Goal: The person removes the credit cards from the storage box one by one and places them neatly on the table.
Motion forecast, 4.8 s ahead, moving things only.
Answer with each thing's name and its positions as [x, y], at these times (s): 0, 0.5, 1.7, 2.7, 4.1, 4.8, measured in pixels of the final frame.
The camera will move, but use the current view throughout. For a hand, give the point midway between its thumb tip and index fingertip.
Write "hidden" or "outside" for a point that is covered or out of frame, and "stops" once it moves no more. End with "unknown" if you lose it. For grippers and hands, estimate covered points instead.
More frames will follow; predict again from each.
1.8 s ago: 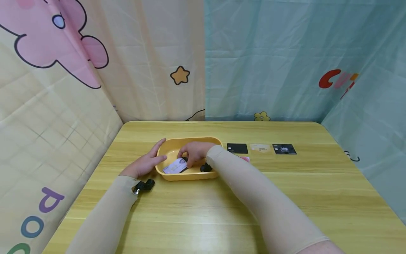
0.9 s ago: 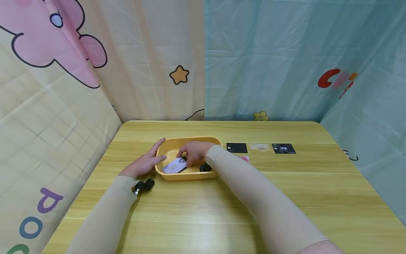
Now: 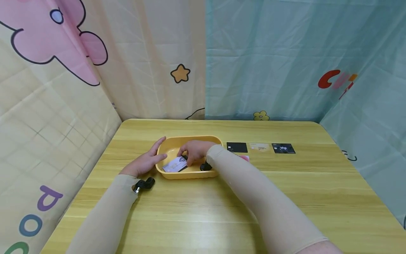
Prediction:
lavender credit card: [175, 165] [175, 165] [176, 160] [186, 148] [262, 150] [264, 160]
right hand: [181, 163] [181, 163] [182, 154] [193, 144] [270, 149] [273, 161]

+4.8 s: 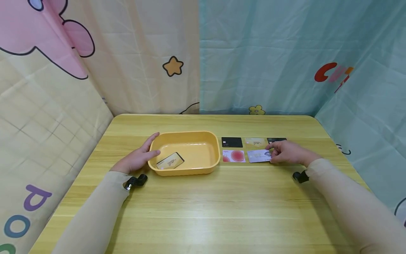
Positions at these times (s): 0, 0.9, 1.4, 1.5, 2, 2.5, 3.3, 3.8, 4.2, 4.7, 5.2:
right hand: [268, 156] [267, 157] [267, 158] [267, 158] [267, 158] [267, 158] [266, 154] [248, 132] [220, 126] [189, 131] [174, 140]

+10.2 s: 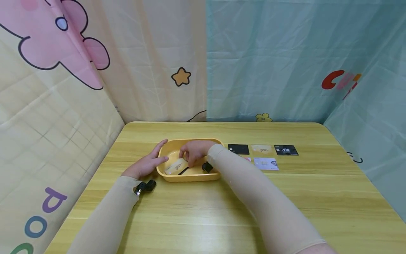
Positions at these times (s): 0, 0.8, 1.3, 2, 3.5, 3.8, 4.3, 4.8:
gold VIP card: [176, 167] [176, 165] [177, 163] [188, 145] [294, 161] [293, 162] stops
right hand: [183, 164] [183, 161] [182, 158] [195, 141] [304, 158] [304, 162] [302, 163] [301, 164]

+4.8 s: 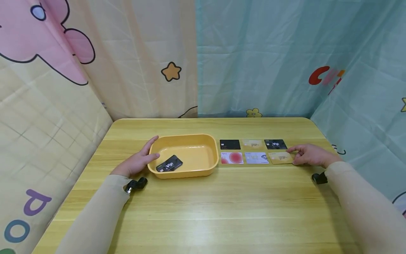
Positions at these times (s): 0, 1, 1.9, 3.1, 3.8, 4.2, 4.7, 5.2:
right hand: [290, 158] [289, 159] [289, 159] [262, 133] [216, 130] [194, 133] [180, 141] [173, 143]

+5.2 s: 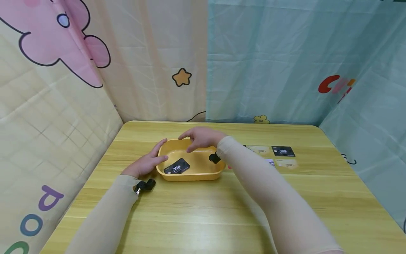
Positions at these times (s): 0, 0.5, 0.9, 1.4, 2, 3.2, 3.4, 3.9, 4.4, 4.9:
right hand: [181, 146] [179, 155] [179, 163] stops

